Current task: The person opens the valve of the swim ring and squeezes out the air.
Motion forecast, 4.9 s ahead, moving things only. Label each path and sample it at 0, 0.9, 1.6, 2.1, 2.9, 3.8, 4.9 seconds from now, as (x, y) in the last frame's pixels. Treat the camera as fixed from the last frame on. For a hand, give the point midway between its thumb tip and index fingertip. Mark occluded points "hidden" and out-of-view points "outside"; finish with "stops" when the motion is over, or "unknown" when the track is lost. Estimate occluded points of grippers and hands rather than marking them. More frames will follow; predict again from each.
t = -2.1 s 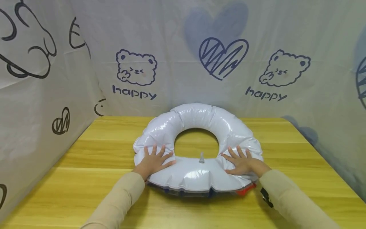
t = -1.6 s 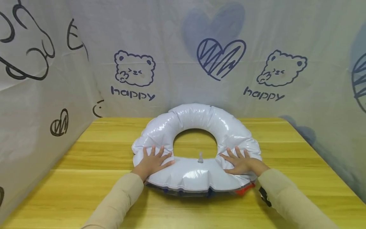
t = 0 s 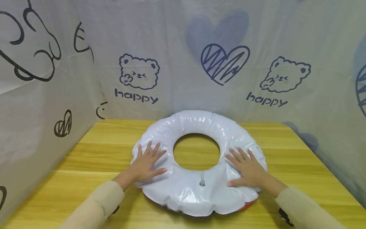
right hand: (223, 166) (210, 177) (208, 178) unknown

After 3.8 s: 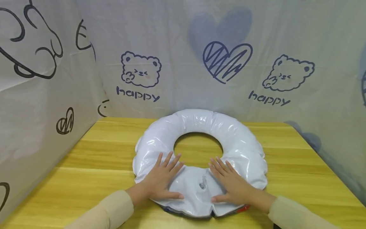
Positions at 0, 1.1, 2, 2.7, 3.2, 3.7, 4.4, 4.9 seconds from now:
white inflatable swim ring: (199, 160) (199, 160) (197, 164) (192, 164) (194, 163) (195, 163) (198, 164) (203, 164)
left hand: (183, 175) (195, 185) (200, 192) (213, 204) (207, 194) (189, 187) (195, 188) (201, 189)
right hand: (207, 177) (200, 184) (208, 185) (232, 164) (230, 157) (198, 180) (202, 187) (212, 186)

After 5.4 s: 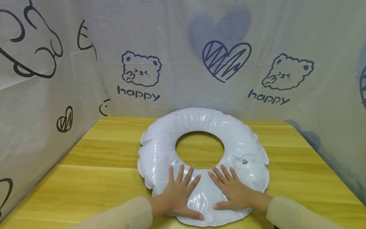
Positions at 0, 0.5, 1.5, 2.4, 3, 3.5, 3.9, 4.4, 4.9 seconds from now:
right hand: (209, 184) (208, 185) (209, 186) (213, 181) (214, 177) (205, 187) stops

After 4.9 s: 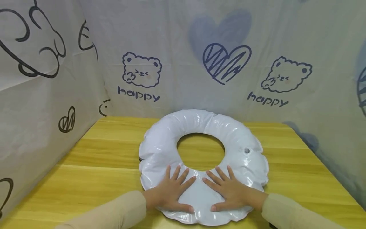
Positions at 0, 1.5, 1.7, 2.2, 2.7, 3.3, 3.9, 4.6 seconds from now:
left hand: (193, 188) (181, 183) unknown

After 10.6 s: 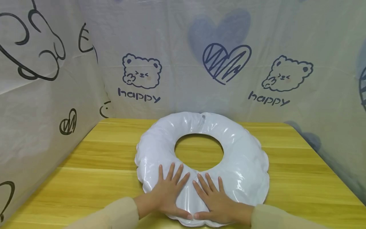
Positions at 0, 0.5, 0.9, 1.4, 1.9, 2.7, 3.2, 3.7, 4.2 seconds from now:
white inflatable swim ring: (201, 165) (201, 164) (201, 163) (202, 164) (210, 165) (211, 164) (211, 164) (208, 164) (200, 164)
left hand: (189, 189) (188, 191) (188, 188) (180, 184) (186, 180) (191, 182) unknown
right hand: (192, 192) (191, 194) (190, 193) (196, 196) (213, 195) (214, 192) (213, 190) (211, 186) (214, 185)

